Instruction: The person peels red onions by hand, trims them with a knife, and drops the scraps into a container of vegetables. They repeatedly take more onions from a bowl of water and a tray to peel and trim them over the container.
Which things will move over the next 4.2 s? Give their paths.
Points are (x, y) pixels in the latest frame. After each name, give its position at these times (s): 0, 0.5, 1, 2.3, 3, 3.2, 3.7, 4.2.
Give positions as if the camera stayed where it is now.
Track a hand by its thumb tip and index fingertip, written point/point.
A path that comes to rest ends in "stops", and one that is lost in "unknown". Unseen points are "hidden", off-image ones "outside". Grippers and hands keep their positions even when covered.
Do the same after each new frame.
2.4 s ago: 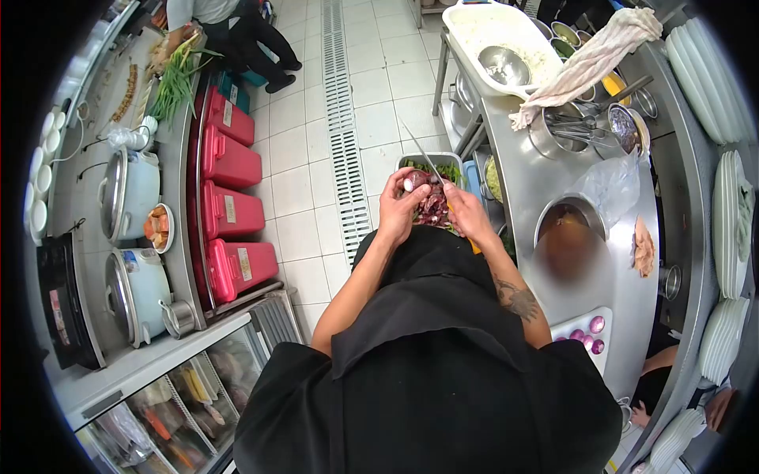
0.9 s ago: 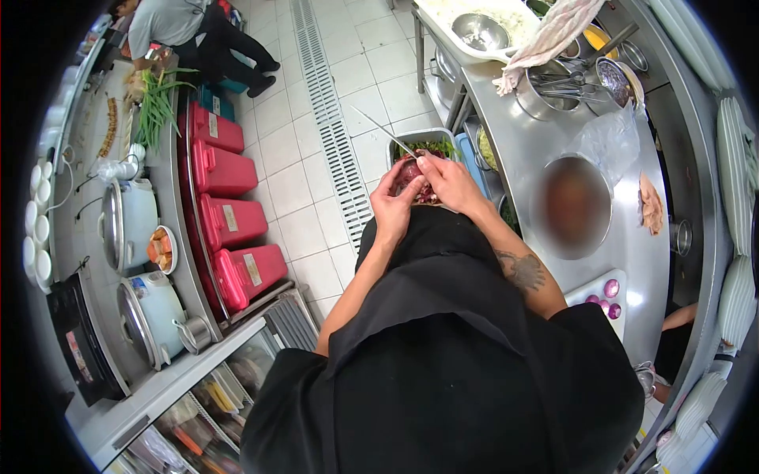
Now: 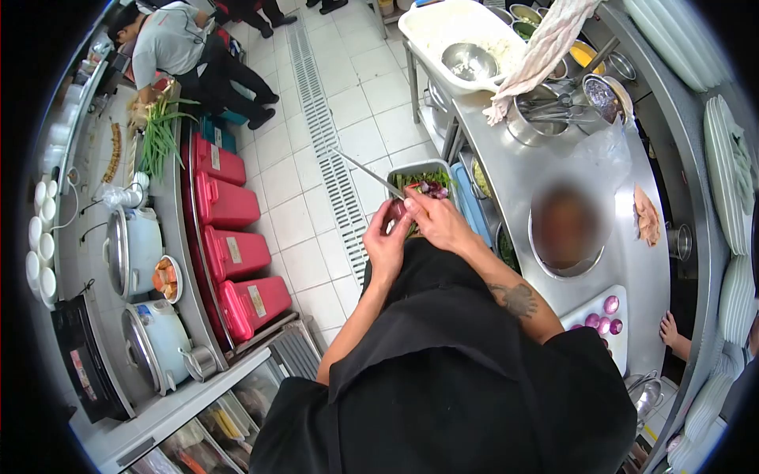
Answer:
red onion: (395, 211) (392, 207) (389, 207) (409, 217) (401, 264) (401, 281) (404, 296) (431, 244)
yellow-handled knife: (393, 190) (393, 191) (424, 206) (440, 216) (449, 259) (446, 252) (447, 242) (469, 266)
left hand: (406, 215)/(393, 199) (402, 211)/(388, 191) (385, 208)/(385, 193) (408, 213)/(403, 207) (396, 257)/(396, 251) (395, 277)/(396, 270) (394, 296)/(403, 292) (426, 240)/(435, 238)
right hand: (410, 199)/(411, 190) (411, 200)/(407, 182) (425, 195)/(415, 209) (447, 209)/(449, 232) (441, 243)/(444, 243) (443, 246)/(443, 250) (446, 234)/(445, 243) (462, 240)/(471, 235)

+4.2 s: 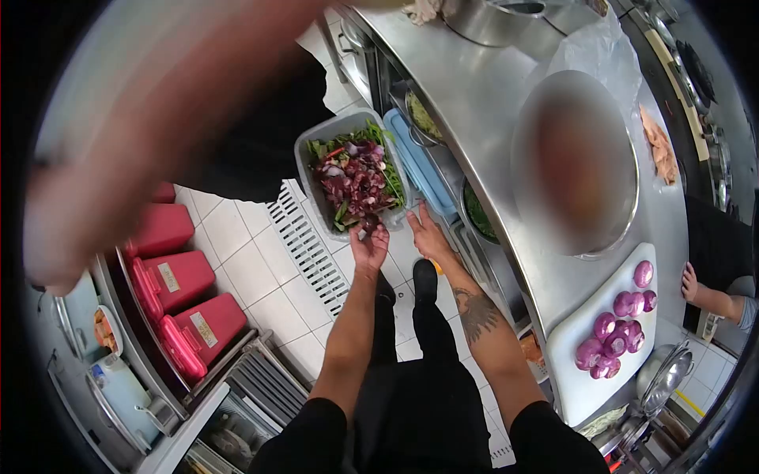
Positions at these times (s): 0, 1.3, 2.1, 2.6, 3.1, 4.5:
red onion: (369, 224) (415, 311) (402, 291) (396, 292) stops
yellow-handled knife: (428, 246) (426, 284) (409, 285) (415, 285) (410, 289) (396, 287)
gray bin of vegetable scraps: (353, 175) (381, 241) stops
left hand: (359, 220)/(372, 214) (411, 311)/(400, 297) (399, 290)/(395, 283) (390, 291)/(391, 280) (399, 289)/(394, 277) (398, 293)/(392, 281)
right hand: (409, 211)/(422, 201) (430, 287)/(431, 278) (417, 288)/(424, 304) (422, 284)/(422, 298) (416, 289)/(425, 306) (408, 296)/(407, 287)

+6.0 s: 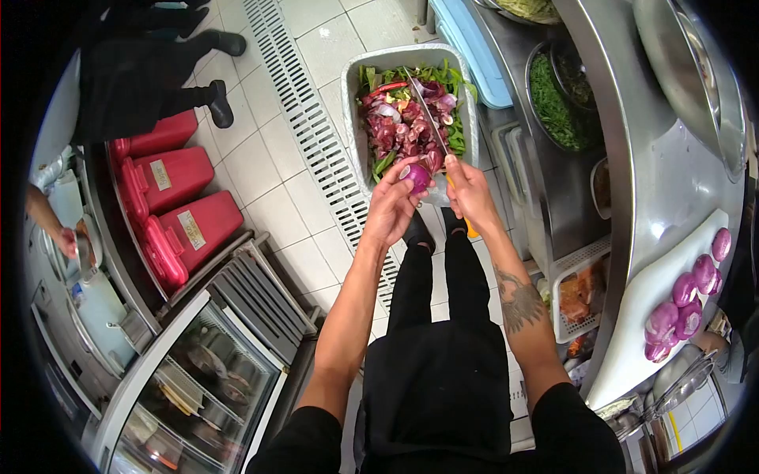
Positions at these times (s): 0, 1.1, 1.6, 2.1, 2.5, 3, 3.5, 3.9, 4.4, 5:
red onion: (415, 178) (411, 179) (395, 171) (404, 160) (398, 160) (379, 145) (372, 142) (380, 149) (345, 142) (379, 172)
yellow-handled knife: (441, 148) (451, 147) (444, 126) (398, 145) (397, 146) (415, 122) (404, 131) (393, 134) (411, 127) (409, 138)
left hand: (415, 179)/(417, 154) (409, 187)/(411, 154) (382, 177)/(389, 147) (412, 169)/(397, 141) (408, 168)/(393, 141) (379, 151)/(374, 122) (370, 145)/(365, 122) (390, 165)/(375, 132) (342, 145)/(333, 132) (379, 170)/(368, 149)
right hand: (450, 154)/(436, 160) (464, 143)/(460, 172) (456, 140)/(447, 138) (425, 157)/(424, 138) (423, 164)/(422, 148) (434, 140)/(435, 134) (420, 140)/(419, 130) (411, 144)/(405, 135) (425, 137)/(417, 134) (418, 156)/(432, 110)

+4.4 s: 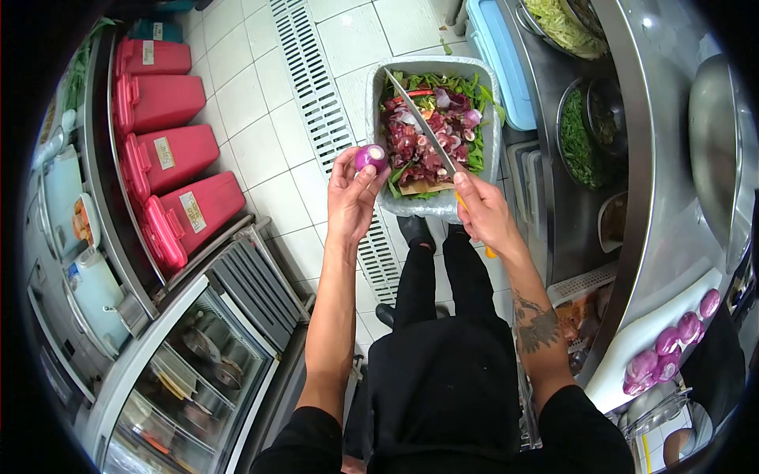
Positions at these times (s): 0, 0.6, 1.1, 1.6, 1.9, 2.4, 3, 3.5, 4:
red onion: (371, 160) (404, 196) (417, 194) (422, 200) (417, 206) (426, 210) (425, 209) (420, 208) (638, 355)
yellow-handled knife: (442, 156) (437, 164) (440, 185) (442, 198) (441, 201) (443, 201) (454, 197) (454, 201) (503, 274)
left hand: (369, 163)/(359, 147) (405, 195)/(394, 169) (425, 203)/(427, 149) (434, 211)/(430, 160) (425, 220)/(422, 171) (439, 221)/(434, 160) (432, 221)/(430, 153) (428, 216)/(410, 155) (625, 364)/(663, 333)
right hand: (457, 172)/(446, 161) (445, 184)/(464, 137) (448, 203)/(458, 147) (451, 215)/(460, 159) (449, 218)/(456, 164) (451, 218)/(460, 164) (463, 215)/(475, 160) (464, 220)/(475, 161) (463, 253)/(472, 213)

